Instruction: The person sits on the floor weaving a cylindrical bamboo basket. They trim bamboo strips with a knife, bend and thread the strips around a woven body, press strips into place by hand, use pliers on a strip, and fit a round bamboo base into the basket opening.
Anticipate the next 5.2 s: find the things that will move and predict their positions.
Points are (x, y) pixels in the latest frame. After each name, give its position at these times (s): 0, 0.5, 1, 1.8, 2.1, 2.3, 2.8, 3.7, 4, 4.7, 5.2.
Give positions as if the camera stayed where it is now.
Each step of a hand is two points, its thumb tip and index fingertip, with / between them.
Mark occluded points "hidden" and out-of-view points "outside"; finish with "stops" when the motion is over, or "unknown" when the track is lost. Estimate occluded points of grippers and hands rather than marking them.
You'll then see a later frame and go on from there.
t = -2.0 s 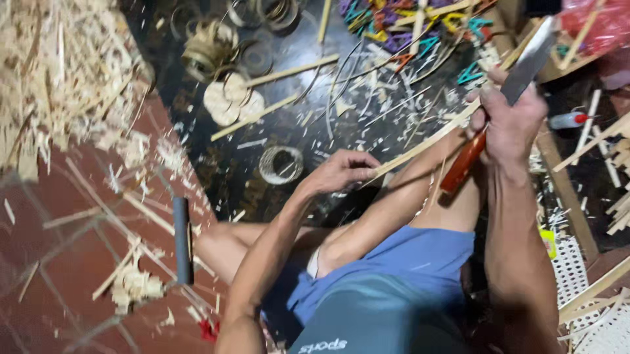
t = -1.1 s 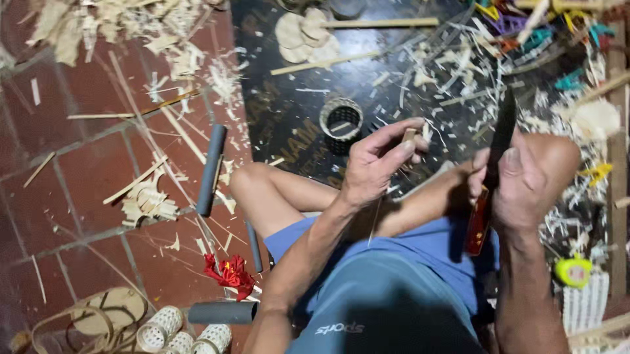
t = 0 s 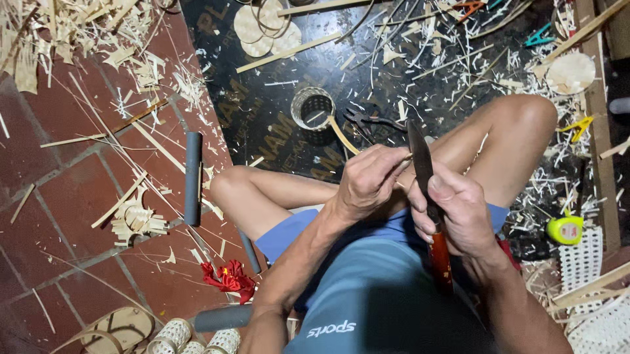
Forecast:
knife with red-brown handle: (429, 202) (432, 201) (450, 185) (460, 185) (471, 181) (472, 166) (586, 99) outside outside (553, 92) (535, 39)
thin bamboo strip: (356, 151) (378, 148) (457, 133) (472, 82) (417, 3) hidden hidden hidden hidden hidden hidden
thin bamboo strip: hidden hidden hidden hidden hidden hidden outside (621, 27) (569, 57) (472, 72) (480, 84)
left hand: (407, 163)/(408, 152) (414, 165)/(414, 156) (413, 145)/(415, 136) (461, 52)/(458, 45) (410, 28)/(405, 24) outside outside (513, 85)/(518, 82) (486, 111)/(495, 104) (466, 101)/(474, 81) (489, 118)/(506, 106)
right hand: (435, 175)/(410, 173) (443, 184)/(422, 168) (449, 159)/(429, 167) (441, 137)/(441, 114) (471, 153)/(463, 152) (475, 150)/(466, 137) (600, 72)/(566, 70) outside outside (574, 60)/(530, 70) (513, 34)/(512, 22)

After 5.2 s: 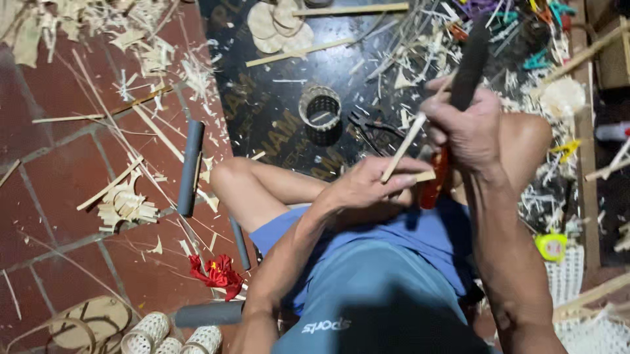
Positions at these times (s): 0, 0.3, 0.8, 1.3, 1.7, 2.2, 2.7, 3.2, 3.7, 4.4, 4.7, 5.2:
knife with red-brown handle: (453, 113) (507, 30) (312, 73) (356, 193) (362, 199) (363, 208) (365, 200) (405, 213) (401, 223) (386, 201) (427, 158) (500, 221)
thin bamboo strip: (406, 146) (353, 142) (288, 134) (259, 140) (262, 144) (259, 160) (282, 156) (364, 167) (429, 146) (310, 82) (367, 60) (427, 21)
left hand: (411, 178)/(427, 168) (330, 175)/(338, 166) (285, 158)/(291, 144) (316, 155)/(311, 140) (320, 159)/(316, 147) (314, 169)/(316, 160) (330, 166)/(328, 155) (332, 169)/(329, 161) (338, 169)/(334, 160) (333, 110)/(342, 103) (382, 81)/(389, 93) (426, 45)/(410, 39)
right hand: (434, 106)/(436, 93) outside (281, 82)/(280, 78) (368, 171)/(348, 179) (372, 181)/(355, 198) (373, 195)/(344, 173) (369, 187)/(348, 154) (393, 186)/(371, 171) (397, 182)/(375, 197) (376, 160)/(374, 151) (414, 145)/(415, 114) (503, 176)/(503, 164)

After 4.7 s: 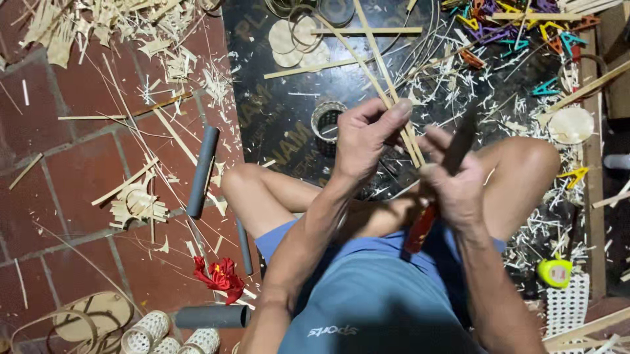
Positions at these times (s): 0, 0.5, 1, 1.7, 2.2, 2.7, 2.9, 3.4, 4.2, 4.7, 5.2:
knife with red-brown handle: (441, 182) (512, 250) hidden hidden hidden hidden hidden hidden hidden hidden hidden
thin bamboo strip: (389, 87) (445, 52) (461, 42) hidden hidden hidden hidden hidden hidden hidden hidden
thin bamboo strip: hidden hidden hidden (432, 68) (368, 107) (366, 169) (322, 172) (292, 161) (335, 174) (337, 183) (337, 189)
black pliers: (376, 141) (376, 141) (376, 141) (376, 141) (376, 141) (376, 141) (376, 141) (381, 155) (377, 190) (375, 199) (373, 203)
left hand: (402, 107)/(408, 118) (443, 74)/(427, 68) (453, 61)/(443, 66) (415, 113)/(421, 106) (360, 140)/(367, 135) (333, 188)/(340, 177) (287, 163)/(297, 158) (290, 170)/(296, 158) (335, 181)/(336, 174) (337, 190)/(337, 184) (332, 193)/(336, 187)
right hand: (429, 168)/(431, 139) (516, 205)/(517, 193) (530, 158)/(543, 153) (485, 120)/(495, 103) (371, 174)/(371, 172) (391, 152)/(394, 141) (377, 182)/(378, 184) (382, 166)/(388, 156) (385, 204)/(383, 197) (387, 219)/(388, 217) (384, 221)/(385, 216)

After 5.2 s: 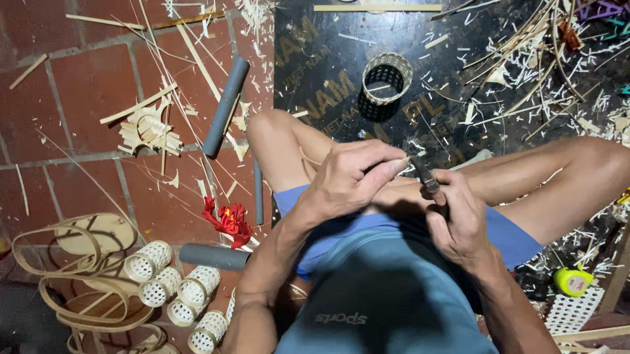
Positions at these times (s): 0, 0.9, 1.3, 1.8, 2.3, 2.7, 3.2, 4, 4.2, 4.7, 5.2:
thin bamboo strip: (402, 161) (392, 127) (361, 90) (409, 155) (413, 164) (414, 158) (380, 147) (389, 186) (407, 196) (431, 176) (371, 146)
black pliers: (429, 183) (470, 167) (460, 170) (447, 171) (438, 187) (436, 180) (412, 179) (437, 106) stops
red-handled pruning shears: hidden hidden hidden hidden hidden hidden hidden (539, 333) (499, 306) (552, 308) (457, 222)
left hand: (395, 165)/(399, 158) (310, 109)/(320, 100) (348, 111)/(362, 95) (405, 163)/(409, 150) (407, 175)/(410, 169) (406, 165)/(412, 158) (371, 153)/(378, 144) (389, 184)/(389, 184) (409, 195)/(409, 193) (434, 190)/(439, 187) (427, 179)/(429, 173)
right hand: (434, 204)/(438, 199) (446, 201)/(454, 191) (460, 198)/(457, 176) (453, 191)/(458, 180) (451, 217)/(444, 203) (439, 208)/(442, 198) (431, 203)/(430, 190) (543, 263)/(554, 257) (480, 292)/(518, 292) (518, 301)/(529, 295) (456, 238)/(473, 194)

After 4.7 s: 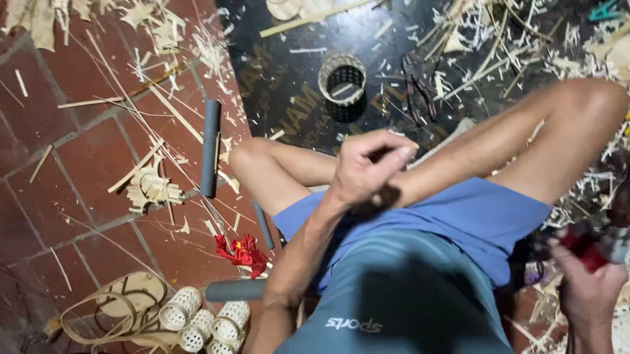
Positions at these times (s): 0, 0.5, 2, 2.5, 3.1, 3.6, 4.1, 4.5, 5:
thin bamboo strip: (399, 141) (324, 127) (349, 91) (334, 39) (329, 32) (326, 34) (331, 39) (327, 37) (323, 42)
red-handled pruning shears: (586, 248) (433, 178) (485, 52) stops
cylindrical woven bamboo basket: (342, 80) (342, 80) (342, 80) (342, 80) (337, 54) (335, 55) (339, 60) (336, 58) (335, 63)
left hand: (405, 154)/(409, 150) (386, 143)/(385, 137) (255, 101)/(265, 97) (334, 90)/(331, 84) (338, 82)/(340, 74) (331, 86)/(332, 79) (340, 76)/(339, 78) (334, 87)/(331, 80) (328, 91)/(330, 85)
right hand: (548, 250)/(560, 241) (445, 197)/(446, 147) (426, 71)/(414, 67) (375, 77)/(365, 69) (370, 79)/(361, 74) (362, 81)/(354, 77) (359, 82)/(348, 74) (357, 83)/(346, 74) (346, 100)/(344, 89)

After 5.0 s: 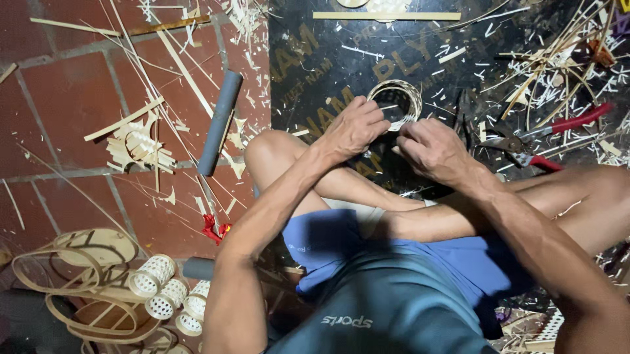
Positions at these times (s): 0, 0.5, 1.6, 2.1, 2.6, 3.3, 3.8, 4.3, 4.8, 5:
thin bamboo strip: (394, 83) (394, 84) (381, 85) (379, 148) (362, 188) (376, 216) (375, 228) (386, 248) (395, 256) (393, 269)
cylindrical woven bamboo basket: (396, 104) (393, 105) (384, 99) (381, 164) (362, 197) (372, 221) (377, 231) (385, 258) (393, 263) (391, 271)
left hand: (380, 134)/(384, 128) (379, 134)/(385, 129) (376, 125)/(371, 125) (370, 193)/(371, 191) (344, 228)/(345, 224) (351, 283)/(356, 276) (357, 285)/(367, 277) (359, 306)/(370, 300) (361, 314)/(356, 310) (361, 334)/(359, 325)
right hand: (399, 154)/(401, 144) (395, 143)/(398, 134) (402, 123)/(399, 131) (395, 185)/(389, 185) (368, 233)/(358, 221) (403, 233)/(409, 220) (403, 270)/(425, 265) (409, 314)/(389, 295) (416, 321)/(403, 313) (422, 324)/(410, 313)

